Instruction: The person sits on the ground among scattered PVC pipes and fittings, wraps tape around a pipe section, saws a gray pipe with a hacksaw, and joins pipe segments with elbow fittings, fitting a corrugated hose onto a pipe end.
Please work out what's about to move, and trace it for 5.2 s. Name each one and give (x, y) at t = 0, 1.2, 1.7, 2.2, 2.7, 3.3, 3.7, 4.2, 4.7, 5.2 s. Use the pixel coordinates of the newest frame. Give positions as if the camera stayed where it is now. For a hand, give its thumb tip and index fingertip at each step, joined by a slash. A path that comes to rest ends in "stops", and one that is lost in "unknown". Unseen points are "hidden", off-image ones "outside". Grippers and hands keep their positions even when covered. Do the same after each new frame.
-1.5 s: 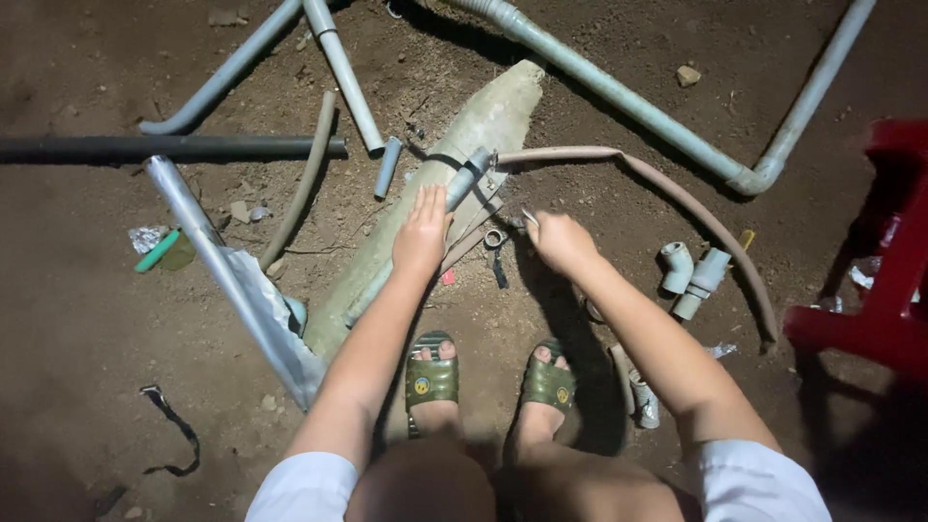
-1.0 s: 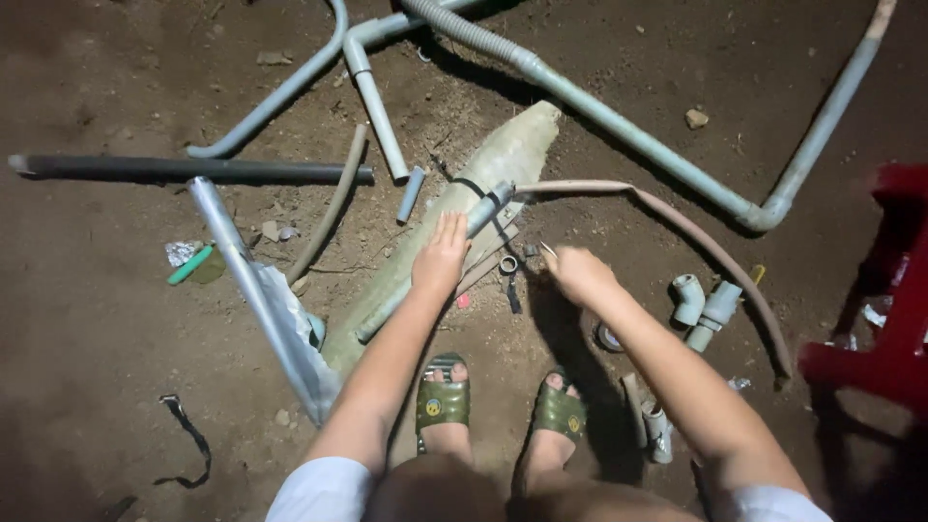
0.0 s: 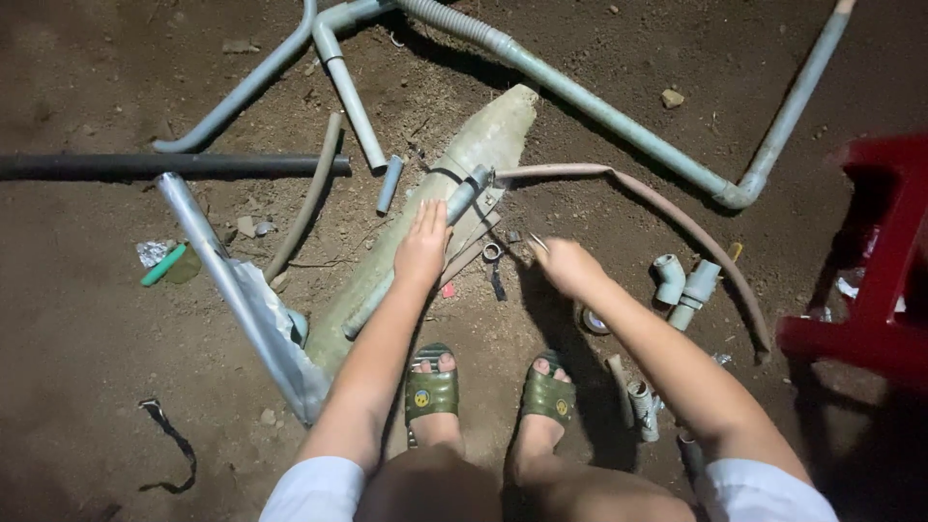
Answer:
hacksaw blade: (478, 196) (475, 191) (522, 223) (490, 201) (461, 177) (463, 181) (464, 180) (496, 203) (460, 171) (493, 197)
right hand: (534, 249)/(542, 263) (525, 238)/(537, 256) (575, 283)/(582, 301) (542, 256)/(549, 273) (505, 227)/(518, 246) (515, 230)/(530, 247) (515, 230)/(524, 246) (556, 267)/(566, 286) (514, 225)/(523, 239) (546, 260)/(551, 274)

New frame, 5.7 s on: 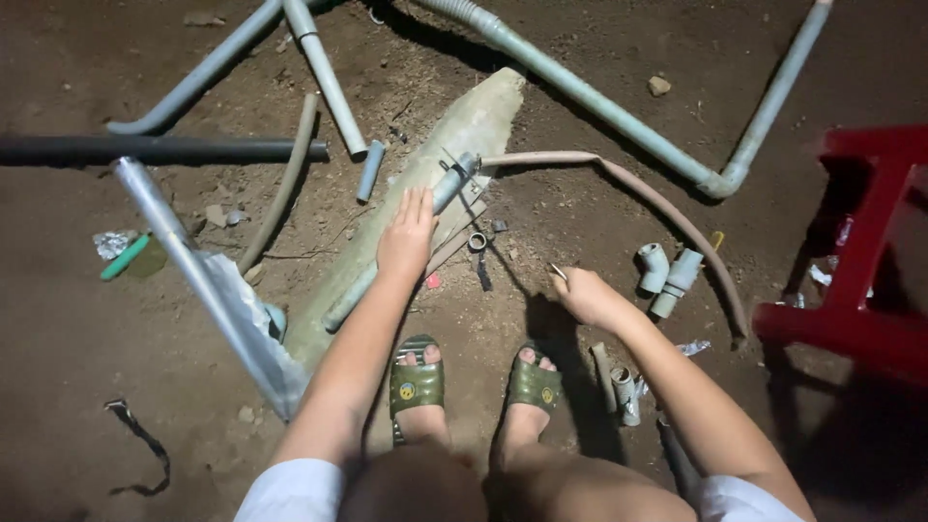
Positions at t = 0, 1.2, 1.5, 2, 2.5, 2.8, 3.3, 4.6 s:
hacksaw blade: (502, 213) (451, 179) (477, 197) (456, 178) (501, 211) (446, 162) (495, 201) (517, 218)
right hand: (557, 280)/(559, 294) (499, 233)/(507, 249) (526, 260)/(533, 274) (506, 233)/(514, 246) (554, 277)/(561, 294) (496, 215)/(507, 231) (555, 266)/(566, 286) (572, 285)/(580, 302)

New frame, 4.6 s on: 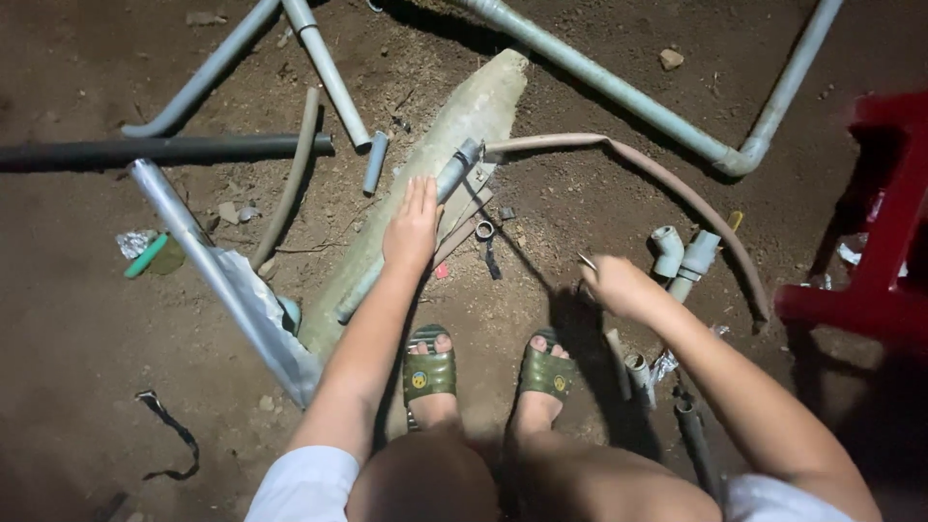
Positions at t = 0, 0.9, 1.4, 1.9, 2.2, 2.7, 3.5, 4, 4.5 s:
hacksaw blade: (525, 207) (509, 199) (511, 203) (464, 169) (518, 207) (484, 191) (506, 201) (455, 165) (454, 162)
right hand: (584, 272)/(593, 288) (567, 261)/(576, 276) (566, 268)/(575, 281) (520, 219)/(529, 232) (576, 272)/(580, 284) (540, 249)/(549, 258) (565, 263)/(572, 275) (515, 218)/(523, 231) (510, 212)/(523, 222)

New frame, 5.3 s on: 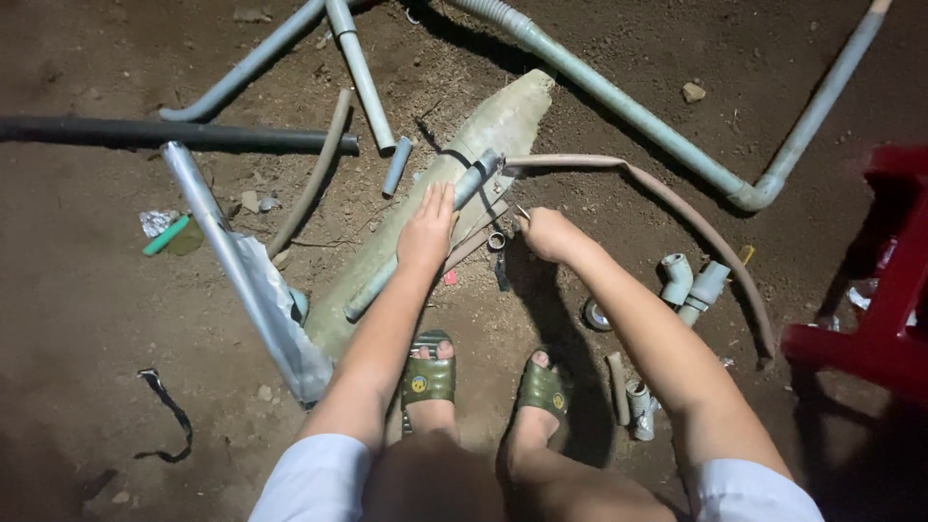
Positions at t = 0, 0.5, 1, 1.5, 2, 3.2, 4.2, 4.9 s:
hacksaw blade: (474, 167) (515, 202) (484, 179) (499, 190) (520, 197) (471, 166) (509, 194) (485, 183)
right hand: (520, 221)/(527, 239) (566, 272)/(573, 284) (536, 231)/(543, 245) (559, 243)/(566, 259) (578, 258)/(588, 277) (515, 214)/(526, 231) (549, 252)/(559, 270) (534, 238)/(543, 253)

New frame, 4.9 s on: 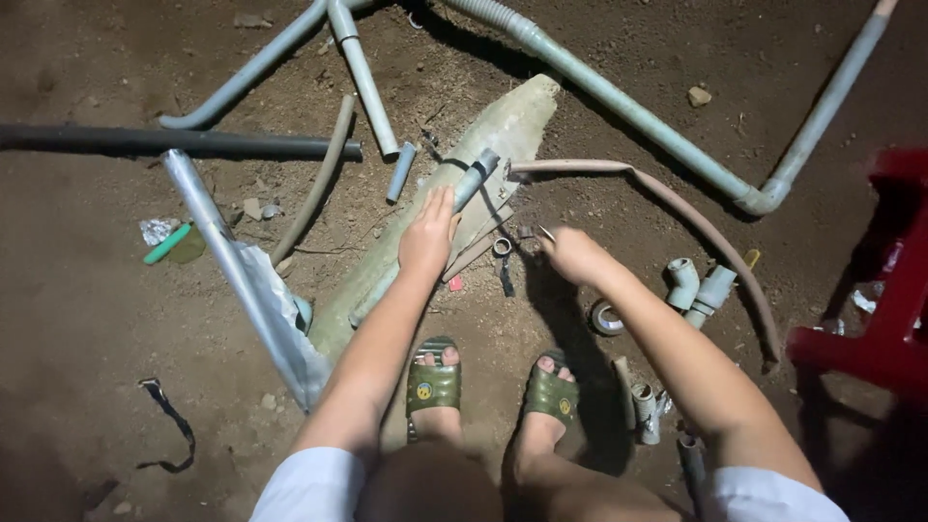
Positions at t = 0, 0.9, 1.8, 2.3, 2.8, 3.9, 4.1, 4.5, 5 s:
short gray PVC pipe: (422, 239) (424, 242) (423, 242) (422, 241) (421, 240) (432, 243) (438, 239) (441, 228) (433, 238)
hacksaw blade: (490, 187) (524, 208) (474, 176) (474, 178) (480, 174) (550, 147) (633, 177) (595, 193) (601, 209)
left hand: (459, 216)/(450, 187) (461, 219)/(456, 189) (458, 217)/(453, 189) (459, 218)/(454, 191) (457, 217)/(453, 187) (452, 247)/(441, 199) (437, 267)/(416, 244) (435, 257)/(420, 249) (422, 262)/(415, 248)
right hand: (540, 243)/(549, 257) (571, 273)/(584, 293) (522, 223)/(530, 235) (523, 225)/(528, 237) (523, 230)/(538, 245) (565, 221)/(572, 232) (626, 263)/(624, 279) (614, 278)/(614, 290) (623, 289)/(623, 294)

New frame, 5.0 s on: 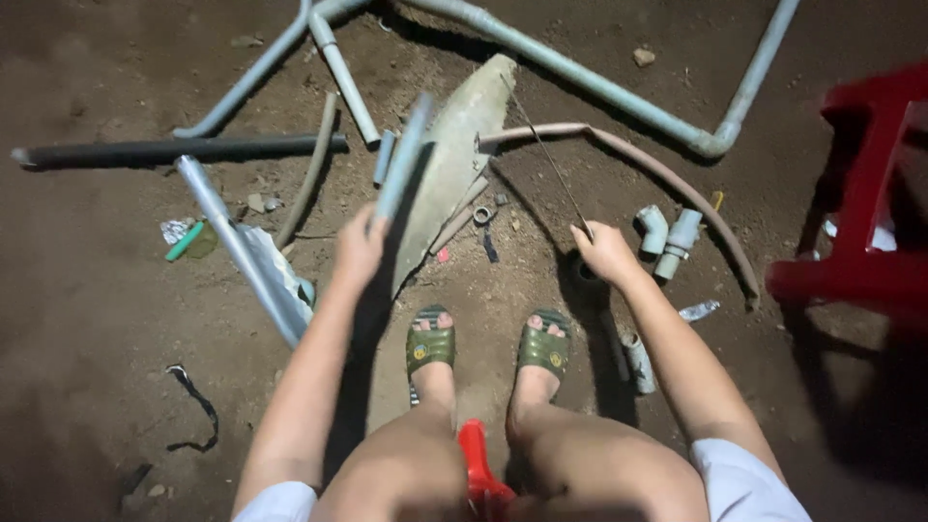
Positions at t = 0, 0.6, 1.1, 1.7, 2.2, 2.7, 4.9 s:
short gray PVC pipe: (390, 196) (357, 221) (371, 242) (368, 255) (357, 254) (359, 248) (362, 267)
hacksaw blade: (548, 160) (572, 175) (607, 166) (603, 165) (587, 168) (600, 178) (585, 186)
long pipe assembly with corrugated hose: (594, 83) (594, 83) (594, 83) (594, 83) (594, 83) (594, 83) (624, 147)
left hand: (381, 217)/(376, 208) (361, 250)/(344, 231) (371, 271)/(353, 256) (383, 278)/(361, 270) (370, 282)/(340, 271) (363, 288)/(338, 272) unknown
right hand: (576, 232)/(580, 239) (612, 243)/(619, 237) (659, 231)/(681, 214) (670, 226)/(686, 213) (663, 233)/(674, 229) (698, 233)/(713, 229) (554, 122)/(548, 119)

